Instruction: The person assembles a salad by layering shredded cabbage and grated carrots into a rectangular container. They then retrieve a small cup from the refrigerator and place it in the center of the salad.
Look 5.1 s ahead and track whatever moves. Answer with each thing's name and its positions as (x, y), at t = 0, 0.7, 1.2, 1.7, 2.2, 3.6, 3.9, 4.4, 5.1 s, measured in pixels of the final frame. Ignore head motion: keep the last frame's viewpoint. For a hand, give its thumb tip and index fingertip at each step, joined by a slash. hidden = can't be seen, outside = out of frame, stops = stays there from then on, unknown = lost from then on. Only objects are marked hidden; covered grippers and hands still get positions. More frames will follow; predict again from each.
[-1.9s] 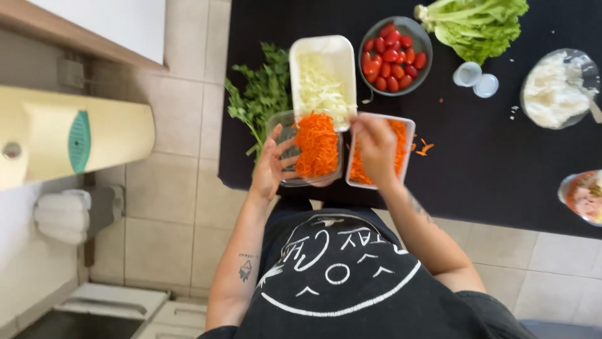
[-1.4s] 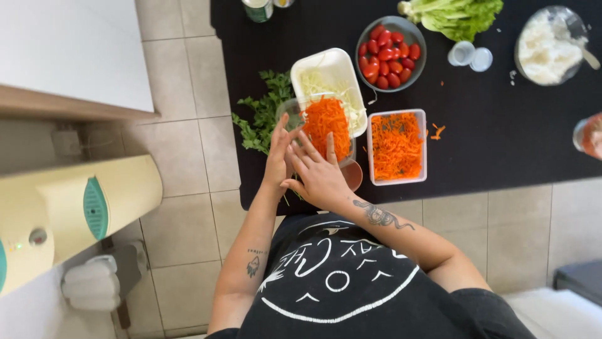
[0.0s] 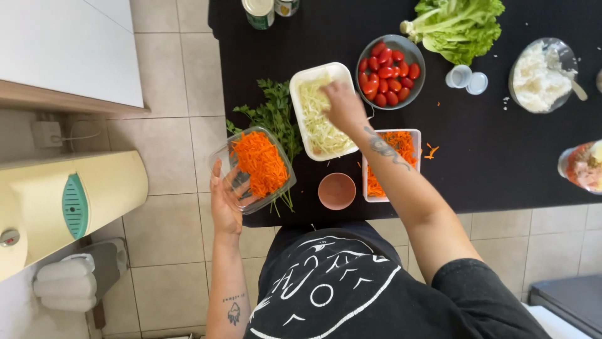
clear plastic salad container: (253, 169) (256, 172) (251, 179) (260, 166) (257, 161) (277, 122) (277, 123) (296, 113) (313, 110)
handful of shredded cabbage: hidden hidden hidden hidden hidden (342, 93) (344, 92) (353, 68) (297, 105)
left hand: (213, 176)/(218, 161) (212, 183)/(214, 167) (212, 189)/(212, 166) (216, 173)/(221, 156) (217, 167)/(222, 151) (254, 124)/(252, 114) (256, 124)/(252, 114) (275, 114)/(270, 102) (290, 115)/(285, 108)
right hand: (325, 114)/(321, 89) (315, 132)/(304, 105) (318, 127)/(306, 107) (333, 115)/(331, 90) (339, 131)/(330, 113) (338, 102)/(350, 81) (340, 100)/(354, 79) (345, 84)/(356, 74) (298, 125)/(306, 100)

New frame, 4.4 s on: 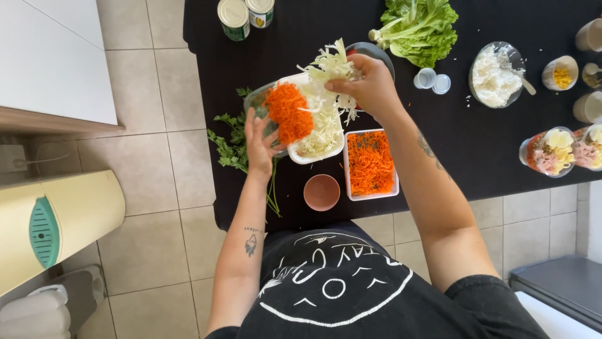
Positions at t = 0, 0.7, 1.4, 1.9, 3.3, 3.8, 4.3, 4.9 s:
clear plastic salad container: (278, 117) (295, 113) (261, 124) (240, 139) (242, 137) (257, 128) (271, 120) (290, 118)
handful of shredded cabbage: (330, 70) (279, 110) hidden hidden hidden hidden hidden hidden
handful of shredded cabbage: hidden hidden hidden hidden hidden (315, 97) (327, 105) (291, 121)
left hand: (258, 118)/(252, 108) (273, 118)/(267, 114) (234, 124)/(232, 118) (204, 146)/(203, 137) (209, 146)/(208, 134) (232, 134)/(230, 127) (247, 119)/(242, 115) (269, 116)/(261, 111)
right hand: (324, 85)/(334, 76) (281, 128)/(287, 105) (296, 122)/(290, 105) (307, 129)/(294, 110) (312, 123)/(304, 107) (315, 116)/(319, 92) (328, 123)/(334, 101) (292, 144)/(305, 105)

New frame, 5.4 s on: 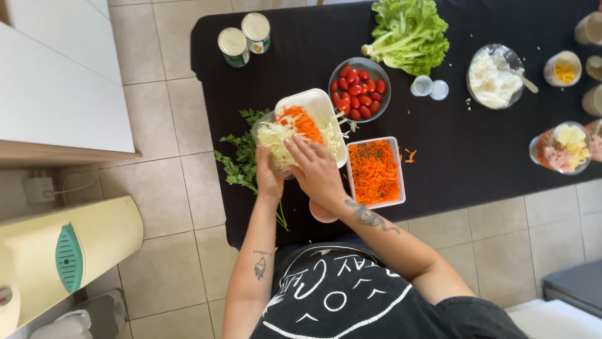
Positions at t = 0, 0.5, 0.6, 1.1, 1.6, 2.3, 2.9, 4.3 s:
clear plastic salad container: (288, 138) (249, 155) (249, 156) (248, 156) (250, 152) (265, 142) (282, 136) (297, 155)
pinch of shredded cabbage: hidden hidden hidden hidden hidden (327, 124) (296, 127) hidden
left hand: (262, 142)/(263, 135) (219, 166)/(219, 159) (216, 168)/(217, 162) (217, 164)/(216, 160) (224, 161)/(222, 156) (242, 141)/(237, 141) (263, 134)/(255, 132) (271, 154)/(269, 144)
right hand: (290, 167)/(284, 142) (331, 139)/(318, 134) (329, 131)/(318, 127) (315, 164)/(310, 148) (316, 153)/(313, 140) (322, 134)/(326, 117) (296, 141)/(300, 119) (308, 165)/(287, 157)

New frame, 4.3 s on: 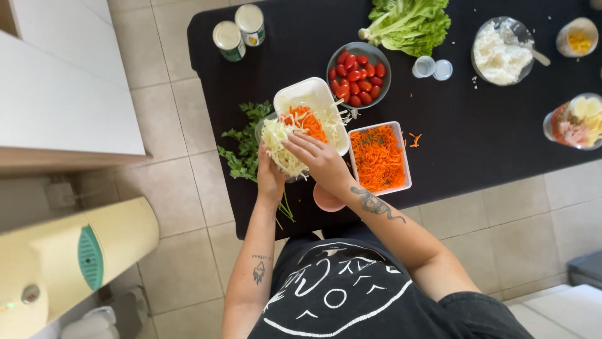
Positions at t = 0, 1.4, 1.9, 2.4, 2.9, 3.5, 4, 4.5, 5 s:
clear plastic salad container: (292, 140) (474, 149) stops
left hand: (265, 141)/(264, 132) (456, 153)/(441, 143) (492, 148)/(500, 139) (493, 144)/(494, 138) (480, 155)/(482, 141) (481, 148)/(483, 134) (474, 155)/(478, 137) (498, 180)/(498, 174) (487, 164)/(488, 161)
right hand: (303, 150)/(281, 143) (518, 156)/(524, 152) (504, 167)/(512, 165) (504, 167)/(508, 164) (514, 140)/(521, 142) (487, 151)/(492, 140) (490, 151)/(492, 141) (490, 174)/(491, 169) (498, 165)/(504, 159)

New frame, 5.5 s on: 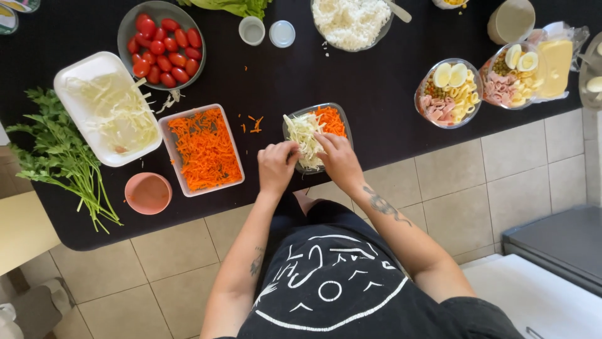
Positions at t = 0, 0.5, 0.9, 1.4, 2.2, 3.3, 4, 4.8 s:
pinch of shredded cabbage: hidden hidden hidden hidden hidden hidden (80, 104) (305, 132)
left hand: (302, 156)/(298, 149) (287, 124)/(290, 126) (307, 140)/(311, 136) (311, 144)/(314, 136) (242, 174)/(240, 165) (43, 164)/(28, 155) (60, 109)/(47, 91) (291, 131)/(290, 130)
right hand: (318, 152)/(315, 134) (328, 159)/(327, 157) (330, 151)/(329, 147) (331, 155)/(328, 150) (266, 152)/(256, 140) (114, 118)/(106, 108) (99, 117)/(97, 101) (318, 150)/(317, 122)

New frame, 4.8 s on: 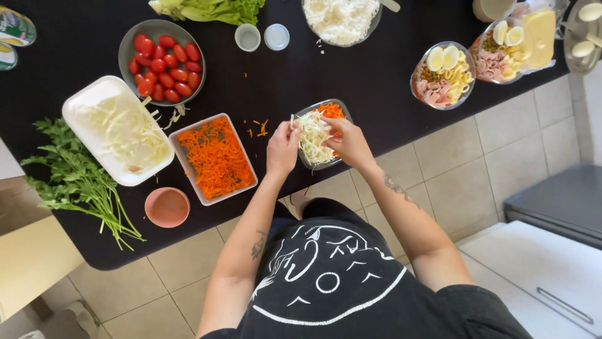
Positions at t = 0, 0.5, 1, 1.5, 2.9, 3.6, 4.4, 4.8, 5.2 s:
pinch of shredded cabbage: hidden hidden hidden hidden hidden hidden (98, 152) (243, 134) (316, 138)
left hand: (298, 129)/(296, 129) (315, 132)/(318, 125) (320, 134)/(320, 130) (167, 167)/(172, 169) (141, 149)/(126, 133) (130, 147)/(117, 136) (101, 143)/(92, 141) (248, 136)/(242, 128) (324, 146)/(313, 136)
right hand: (325, 144)/(321, 118) (332, 150)/(334, 134) (327, 152)/(328, 141) (295, 134)/(291, 128) (150, 153)/(148, 148) (172, 157)/(170, 152) (217, 171)/(214, 166) (293, 182)/(291, 177) (346, 183)/(346, 179)

